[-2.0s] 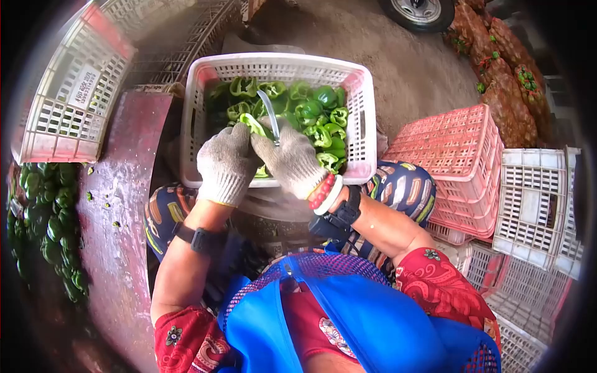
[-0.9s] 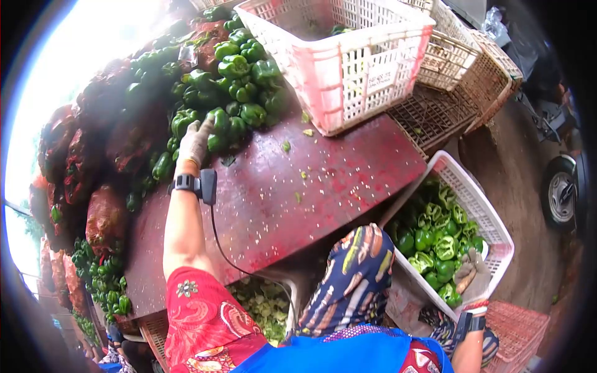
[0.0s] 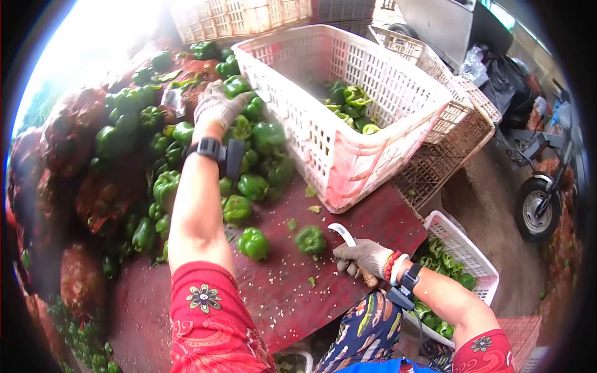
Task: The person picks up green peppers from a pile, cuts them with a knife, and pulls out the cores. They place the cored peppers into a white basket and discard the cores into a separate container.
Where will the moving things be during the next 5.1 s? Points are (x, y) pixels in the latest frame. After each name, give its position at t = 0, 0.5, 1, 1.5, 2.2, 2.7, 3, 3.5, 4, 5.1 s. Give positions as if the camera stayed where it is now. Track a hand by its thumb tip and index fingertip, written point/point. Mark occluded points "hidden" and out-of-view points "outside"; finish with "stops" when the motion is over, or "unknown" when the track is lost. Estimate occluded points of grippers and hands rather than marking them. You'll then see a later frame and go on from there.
curved knife with wooden handle: (354, 250) (355, 247) (355, 250) (355, 252) (355, 254) (394, 220) (413, 200) (393, 226) stops
large green bell pepper: hidden hidden hidden (309, 194) (393, 212) (398, 179) (391, 197) (374, 225) (371, 224) (369, 224)
smooth green bell pepper: hidden (274, 223) (302, 306) stops
lobed green bell pepper: hidden (265, 186) (337, 237) stops
green bell pepper with curved stem: hidden hidden (276, 226) (323, 270) stops
yellowish green bell pepper: hidden hidden (273, 200) (281, 222) (295, 256) stops
wrinkled green bell pepper: hidden hidden hidden hidden (293, 188) (312, 210) stops
left hand: (247, 95)/(219, 79) (250, 138)/(239, 129) (253, 95)/(242, 91) (287, 176)/(292, 167) (259, 157)/(244, 145) (270, 206)/(254, 187) (262, 216)/(246, 195) (162, 166)/(166, 176) (180, 231)/(173, 221) (213, 235)/(200, 225)
right hand: (338, 251)/(344, 266) (337, 247)/(341, 266) (341, 247)/(342, 264) (343, 251)/(340, 261) (341, 252)/(337, 258) (405, 173)/(410, 167) (399, 199)/(400, 185) (379, 228)/(380, 210) (379, 228)/(379, 212) (376, 226)/(376, 214)

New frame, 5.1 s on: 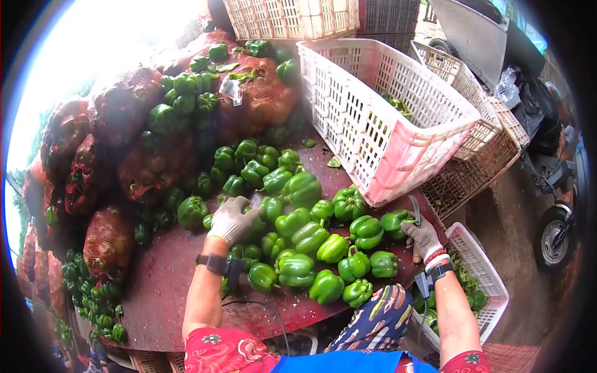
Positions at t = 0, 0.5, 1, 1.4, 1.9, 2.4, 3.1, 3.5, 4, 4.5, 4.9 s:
curved knife with wooden handle: (417, 228) (416, 228) (417, 227) (417, 227) (417, 226) (444, 244) (498, 322) (494, 325) (489, 338) (481, 326) (483, 318)
large green bell pepper: (396, 224) (396, 223) (396, 225) (396, 223) (397, 225) (423, 232) (490, 309) (482, 311) (479, 315) (463, 309) (464, 306)
white paper label: (230, 89) (230, 89) (231, 99) (239, 125) (243, 126) (337, 174) (482, 202) hidden hidden hidden hidden
left hand: (258, 212)/(246, 203) (253, 145)/(238, 120) (253, 110)/(243, 104) (237, 141)/(228, 137) (247, 133)/(244, 129) (324, 186)/(327, 172) (481, 209)/(478, 207) (487, 202)/(481, 192) (489, 338)/(495, 310) (470, 323)/(468, 310) (471, 322)/(472, 310)
right hand: (403, 224)/(403, 215) (402, 225)/(403, 215) (402, 226)/(404, 215) (401, 225)/(403, 214) (401, 224)/(403, 216) (447, 227)/(438, 232) (506, 311)/(500, 312) (501, 315)/(495, 312) (502, 317)/(490, 325) (492, 310)/(482, 304) (480, 318)/(478, 302)

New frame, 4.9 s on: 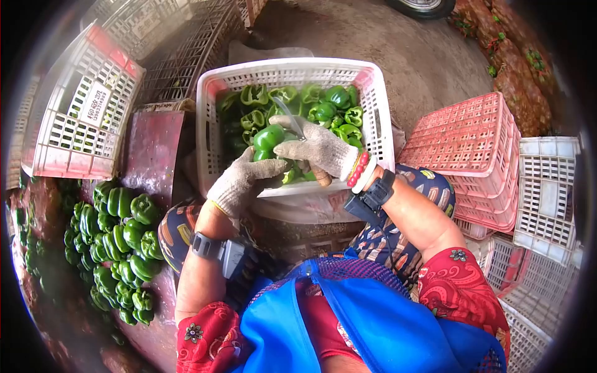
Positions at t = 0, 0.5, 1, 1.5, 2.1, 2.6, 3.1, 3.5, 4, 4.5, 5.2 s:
curved knife with wooden handle: (301, 137) (290, 142) (296, 145) (286, 148) (317, 135) (330, 160) (305, 148) (304, 140) (308, 147) (315, 148) (316, 137)
large green bell pepper: (271, 143) (268, 137) (270, 133) (260, 129) (285, 142) (267, 141) (271, 131) (281, 147) (282, 153) (284, 154) (286, 113)
left hand: (279, 163)/(282, 139) (280, 153)/(251, 144) (287, 150)/(253, 129) (263, 134)/(256, 122) (291, 153)/(283, 129) (238, 140)/(265, 112) (255, 126)/(254, 101) (280, 155)/(263, 141) (279, 142)/(278, 129) (251, 111)/(238, 110) (275, 136)/(292, 148)
right hand: (278, 150)/(275, 125) (293, 152)/(285, 106) (289, 151)/(290, 104) (286, 163)/(287, 130) (293, 145)/(284, 133) (343, 103)/(299, 116) (289, 132)/(281, 143) (283, 152)/(290, 128) (297, 143)/(278, 152) (300, 139)/(278, 147) (295, 152)/(291, 142)

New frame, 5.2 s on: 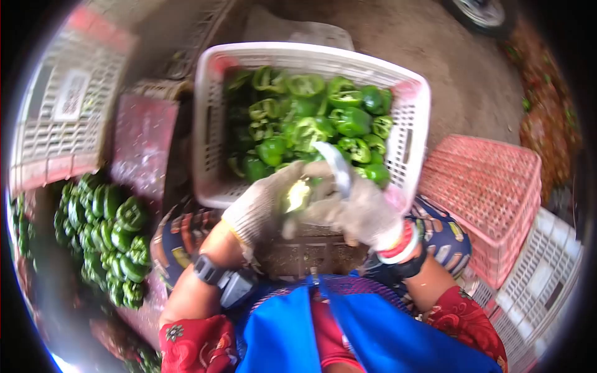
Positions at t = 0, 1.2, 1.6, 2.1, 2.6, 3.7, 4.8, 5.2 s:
curved knife with wooden handle: (344, 189) (324, 219) (294, 220) (319, 201) (310, 203) (322, 192) (327, 204) (334, 217)
light green bell pepper: (138, 250) (139, 244) (157, 264) (277, 203) (258, 210) (275, 198) (294, 208) (305, 215)
left hand: (292, 163)/(309, 181) (154, 245)/(127, 244) (187, 279)/(142, 248) (279, 231)/(258, 184) (259, 241)/(250, 189) (277, 230)/(273, 179) (304, 213)/(290, 206) (302, 222)/(296, 219)
right hand: (314, 206)/(311, 186) (308, 224)/(312, 232) (275, 227)/(257, 214) (296, 225)/(281, 184) (287, 237)/(279, 176) (306, 192)/(310, 215) (309, 214)/(301, 199) (322, 207)/(299, 224)

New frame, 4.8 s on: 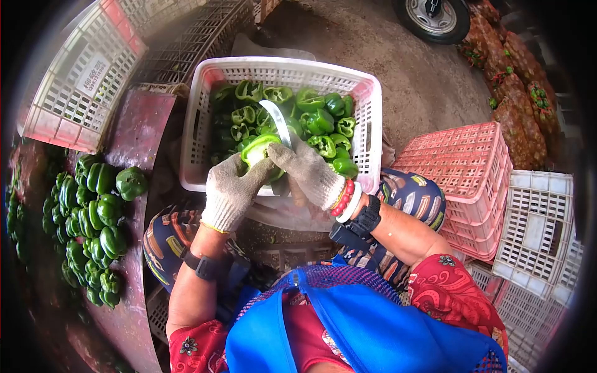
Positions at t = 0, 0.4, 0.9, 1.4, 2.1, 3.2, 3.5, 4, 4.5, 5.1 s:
curved knife with wooden handle: (287, 145) (293, 155) (291, 143) (294, 140) (290, 145) (283, 166) (265, 177) (266, 233) (277, 154) (266, 178)
light green bell pepper: (261, 153) (270, 154) (263, 154) (266, 145) (260, 132) (261, 187) (248, 181) (229, 210) hidden hidden
round dark green bell pepper: (132, 183) (132, 183) (132, 183) (132, 183) (132, 183) (132, 183) (132, 183) (132, 183) (132, 178) (222, 161)
left hand: (270, 160)/(260, 164) (268, 163)/(264, 170) (283, 159)/(278, 148) (279, 158)/(258, 156) (257, 140)/(257, 136) (229, 168)/(264, 161) (236, 165)/(257, 172) (202, 184)/(228, 197) (144, 187)/(111, 187) (203, 185)/(224, 161)
right hand: (272, 147)/(268, 150) (282, 141)/(266, 164) (272, 144)/(272, 150) (277, 137)/(273, 148) (271, 137)/(266, 152) (263, 176)/(256, 180) (255, 181)/(261, 174) (237, 232)/(242, 229) (276, 171)/(282, 161) (261, 184)/(245, 132)

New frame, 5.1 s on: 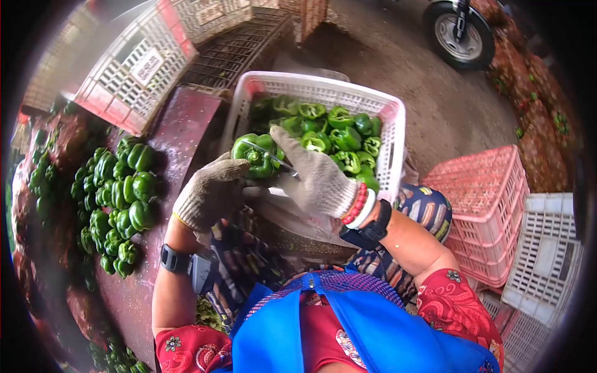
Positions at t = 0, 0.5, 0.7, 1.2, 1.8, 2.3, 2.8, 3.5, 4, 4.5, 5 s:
curved knife with wooden handle: (290, 170) (301, 165) (297, 167) (300, 171) (319, 144) (316, 149) (318, 148) (322, 128) (296, 159) (320, 149) (316, 141)
round dark green bell pepper: (256, 156) (281, 159) (278, 161) (282, 163) (294, 146) (287, 146) (283, 145) (259, 135) (274, 149) (302, 138) (292, 141)
left hand: (238, 165)/(258, 152) (278, 163)/(281, 161) (281, 165)/(274, 165) (288, 168)/(273, 164) (294, 157)/(282, 128) (278, 143)/(282, 131) (268, 131)/(277, 124) (250, 129)/(253, 126) (288, 161)/(285, 143) (297, 146)/(289, 129) (291, 141)/(298, 143)
right hand: (286, 176)/(277, 130) (306, 172)/(299, 129) (303, 176)/(295, 136) (303, 183)/(307, 139) (304, 142)/(295, 144) (301, 142)/(296, 143) (302, 140)/(296, 145) (299, 127)/(305, 125) (281, 168)/(283, 154) (312, 121)/(305, 146) (290, 139)/(296, 133)

